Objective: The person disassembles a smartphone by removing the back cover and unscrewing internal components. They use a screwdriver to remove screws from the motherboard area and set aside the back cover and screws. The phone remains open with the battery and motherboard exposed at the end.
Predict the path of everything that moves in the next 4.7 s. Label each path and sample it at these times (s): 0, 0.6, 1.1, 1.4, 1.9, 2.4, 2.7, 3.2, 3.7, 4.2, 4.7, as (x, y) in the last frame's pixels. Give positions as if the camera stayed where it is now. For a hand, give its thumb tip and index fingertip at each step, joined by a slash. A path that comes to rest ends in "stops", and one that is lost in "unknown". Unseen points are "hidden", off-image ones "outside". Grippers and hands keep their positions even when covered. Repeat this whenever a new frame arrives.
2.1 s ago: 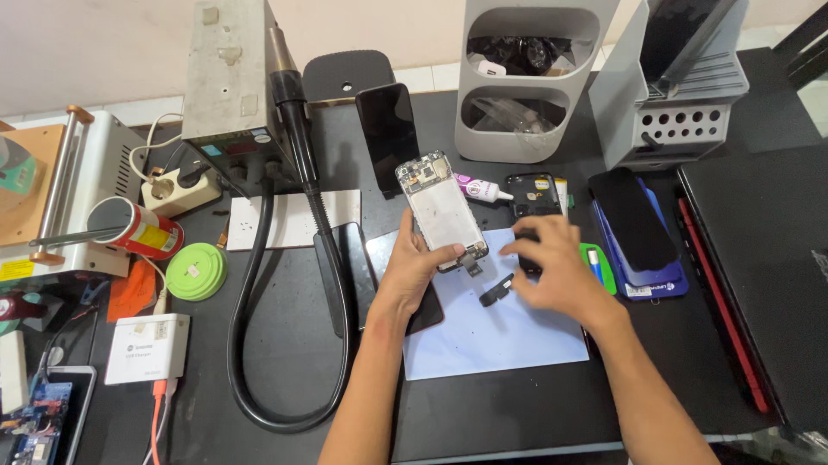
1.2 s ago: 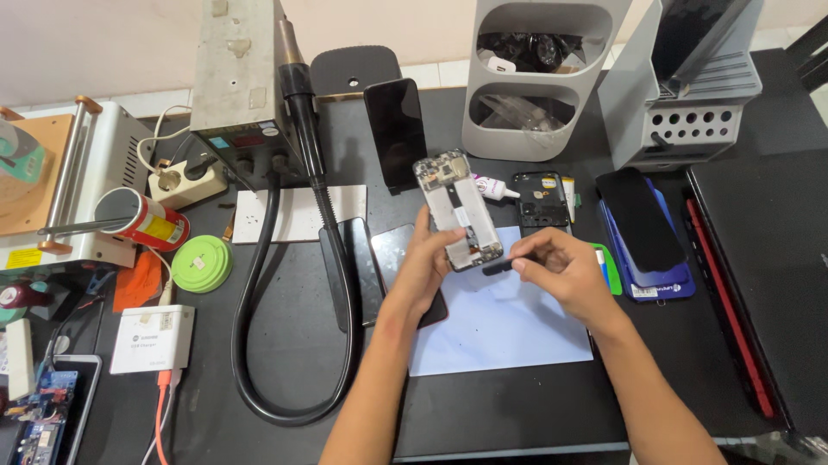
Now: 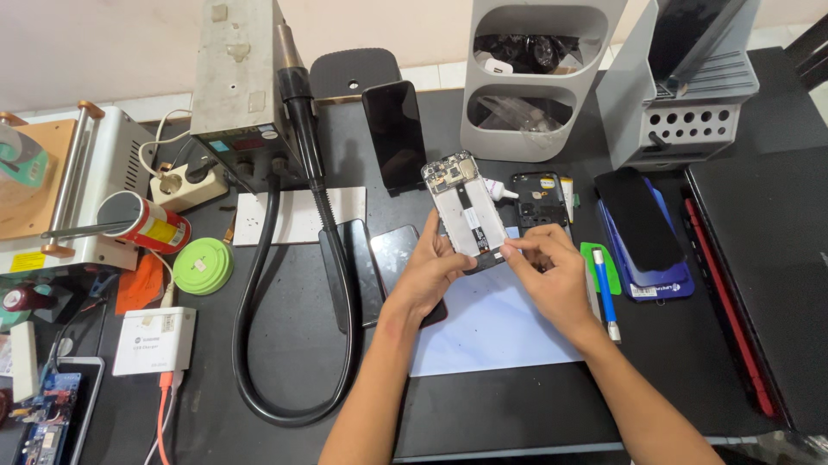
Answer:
opened smartphone body: (464, 212) (471, 210) (473, 209) (472, 210) (461, 214) (447, 210) (441, 208) (425, 205) (431, 207) stops
small black speaker module: (484, 261) (490, 260) (494, 260) (489, 262) (479, 265) (467, 257) (463, 250) (448, 245) (451, 247) stops
black phone back cover: (541, 212) (541, 212) (541, 212) (541, 212) (541, 212) (541, 212) (541, 212) (541, 212) (541, 212) (548, 227) (612, 210)
black plastic motherboard cover: (541, 208) (541, 208) (541, 208) (541, 208) (541, 208) (541, 208) (541, 208) (541, 208) (541, 208) (547, 216) (611, 199)
black phone screen panel: (639, 220) (639, 220) (639, 220) (639, 220) (639, 220) (639, 220) (629, 204) (641, 197) (625, 201) (633, 217) hidden
left hand: (471, 262)/(453, 196) (477, 265)/(458, 195) (483, 257)/(463, 192) (480, 258)/(462, 198) (457, 242)/(447, 196) (456, 235)/(435, 193) (448, 232)/(431, 191) (429, 224)/(416, 191) (433, 227)/(421, 190) stops
right hand: (505, 253)/(508, 242) (514, 247)/(511, 249) (528, 238)/(516, 251) (514, 247)/(508, 252) (512, 251)/(504, 251) (607, 210)/(612, 205) (605, 222)/(634, 201) (632, 206)/(641, 199) (605, 219)/(618, 204) (572, 222)/(579, 206) (646, 206)/(645, 200)

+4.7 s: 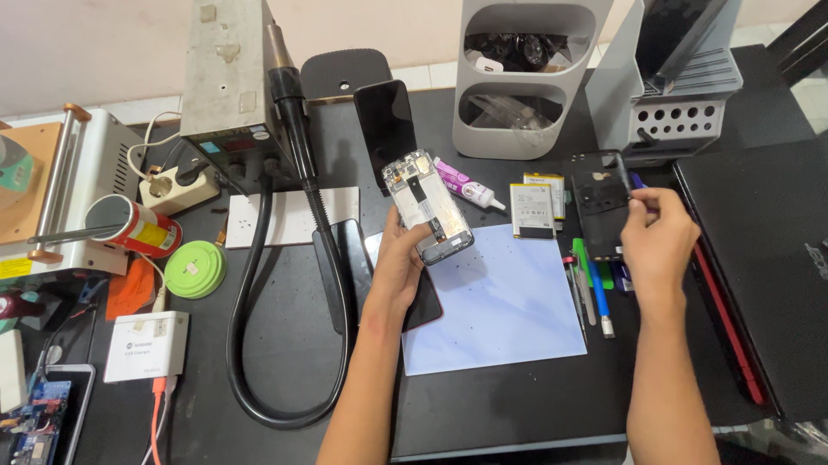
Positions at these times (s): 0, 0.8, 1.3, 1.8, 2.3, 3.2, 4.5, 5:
opened smartphone body: (428, 207) (449, 216) (461, 221) (473, 227) (502, 257) (503, 249) (493, 238) (492, 237)
small black speaker module: (449, 247) (462, 264) (468, 271) (479, 280) (493, 311) (500, 303) (495, 291) (491, 290)
black phone back cover: (603, 205) (622, 209) stops
white phone battery with yellow edge: (532, 211) (532, 211) (528, 203) (558, 199) (517, 243) (503, 262) (493, 250) (492, 250)
left hand: (430, 226)/(419, 190) (452, 242)/(441, 201) (462, 248)/(450, 204) (472, 266)/(459, 207) (499, 296)/(493, 231) (499, 285)/(493, 227) (489, 256)/(479, 220) (489, 260)/(482, 219)
right hand: (635, 202)/(635, 196) (517, 235)/(544, 211) (524, 237)/(546, 195) (583, 200)/(599, 181) (545, 221)/(545, 209) (509, 249)/(508, 228) (510, 238)/(501, 233) (511, 239)/(516, 219)

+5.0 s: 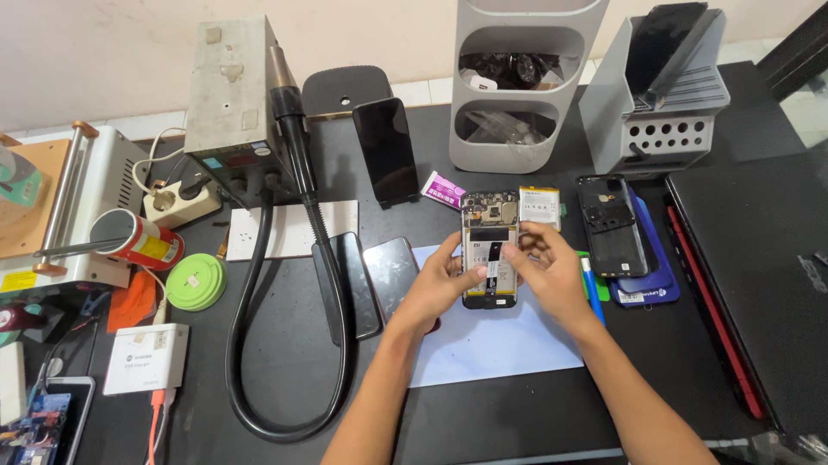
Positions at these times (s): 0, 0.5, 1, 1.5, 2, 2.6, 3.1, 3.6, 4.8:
opened smartphone body: (490, 249) (485, 254) (447, 232) (452, 234) (463, 257) (465, 263) (472, 269) (485, 277) (492, 289)
small black speaker module: (489, 302) (481, 305) (460, 282) (466, 282) (469, 309) (463, 316) (467, 322) (477, 330) (480, 340)
white phone battery with yellow edge: (490, 262) (483, 265) (451, 245) (456, 245) (465, 270) (464, 275) (471, 282) (484, 290) (488, 302)
black plastic motherboard cover: (608, 214) (608, 214) (611, 219) (612, 217) (612, 224) (619, 227) (585, 216) (512, 237) (506, 245)
left hand: (487, 272)/(480, 231) (475, 252)/(479, 238) (437, 231)/(442, 219) (440, 231)/(446, 220) (458, 250)/(460, 234) (448, 236)/(463, 245) (460, 240)/(474, 244) (473, 250)/(485, 255) (478, 256)/(490, 271)
right hand: (509, 251)/(513, 231) (500, 254)/(503, 243) (596, 212)/(613, 208) (597, 223)/(630, 202) (587, 231)/(635, 209) (611, 220)/(648, 208) (596, 215)/(595, 207) (533, 241)/(533, 227) (517, 250)/(525, 232)

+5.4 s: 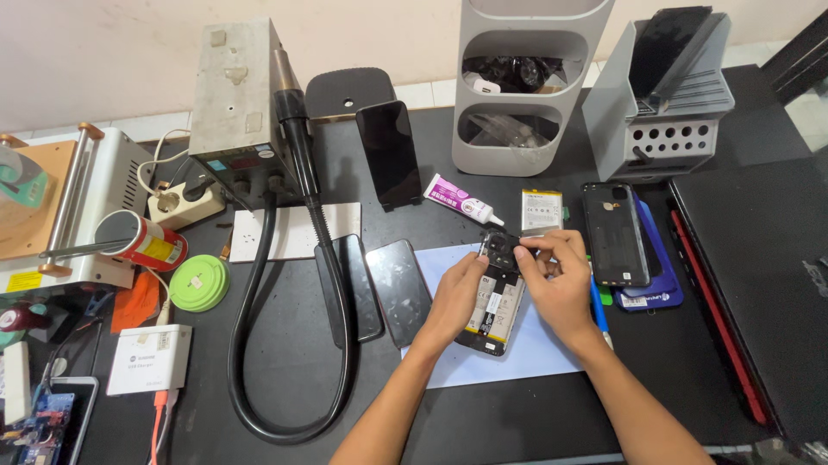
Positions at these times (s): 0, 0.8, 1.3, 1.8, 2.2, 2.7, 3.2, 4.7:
opened smartphone body: (493, 294) (491, 295) (487, 297) (489, 298) (491, 299) (492, 269) (496, 258) (512, 314)
small black speaker module: (480, 345) (478, 345) (474, 350) (477, 350) (481, 352) (516, 316) hidden hidden
white phone battery with yellow edge: (490, 306) (488, 305) (484, 308) (487, 308) (488, 309) (497, 278) (505, 267) (520, 315)
black plastic motherboard cover: (507, 251) (502, 250) (495, 251) (496, 253) (498, 253) (470, 228) (475, 231) (476, 314)
left hand: (482, 257)/(495, 272) (472, 250)/(495, 266) (465, 247)/(492, 266) (469, 246)/(494, 267) (472, 246)/(492, 257) (449, 232)/(467, 245) (457, 241)/(472, 242) (450, 262)/(454, 258)
right hand: (519, 254)/(523, 244) (526, 251)/(528, 239) (517, 259)/(521, 242) (519, 253)/(506, 254) (522, 252)/(507, 254) (510, 253)/(498, 247) (491, 294)/(511, 224) (528, 348)/(500, 285)

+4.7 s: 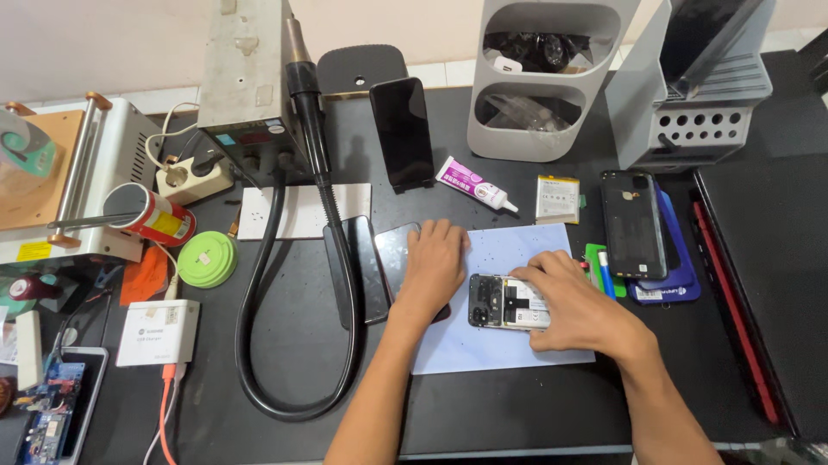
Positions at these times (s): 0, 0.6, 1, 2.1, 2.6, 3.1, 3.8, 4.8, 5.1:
opened smartphone body: (521, 302) (509, 298) (514, 299) (514, 299) (514, 299) (514, 299) (514, 299) (518, 272) (518, 264)
white phone battery with yellow edge: (529, 304) (519, 298) (524, 297) (524, 297) (524, 297) (524, 297) (524, 297) (529, 271) (528, 263)
black plastic motherboard cover: (485, 301) (471, 297) (473, 300) (473, 300) (473, 300) (473, 300) (473, 300) (483, 274) (481, 267)
red-capped precision screwdriver: hidden (585, 277) (583, 266) (580, 234) (533, 222) (529, 220) (525, 220) (564, 205) (564, 205)
left hand: (459, 248)/(464, 244) (452, 235)/(456, 231) (465, 230)/(459, 234) (479, 239)/(479, 237) (491, 252)/(482, 248) (489, 248)/(480, 247) (493, 247)/(483, 247) (495, 302)/(497, 247) (497, 293)/(491, 248)
right hand: (536, 337)/(509, 273) (522, 328)/(498, 270) (558, 255)/(555, 238) (581, 206)/(578, 195) (557, 202)/(569, 189) (551, 206)/(564, 189) (520, 218)/(551, 188) (573, 189)/(604, 169) (568, 193)/(599, 171)

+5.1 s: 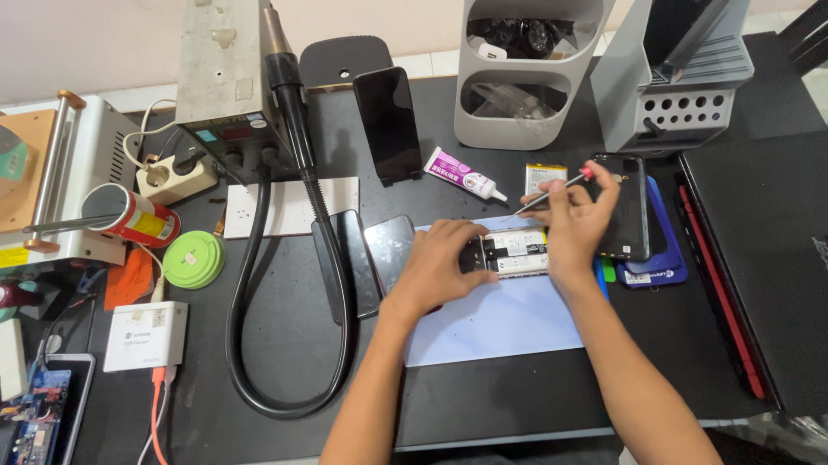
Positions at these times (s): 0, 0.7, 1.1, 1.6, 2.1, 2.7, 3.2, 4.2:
red-capped precision screwdriver: (552, 192) (510, 218) (513, 218) (507, 222) (503, 223) (494, 230) stops
left hand: (489, 283)/(482, 238) (464, 243)/(468, 237) (468, 246)/(473, 236) stops
right hand: (556, 180)/(587, 158) (507, 214)/(536, 184) (511, 213)/(540, 185) (504, 220)/(526, 192) (497, 222)/(517, 192) (473, 231)/(497, 204) (488, 243)/(495, 209) (492, 246)/(494, 207)

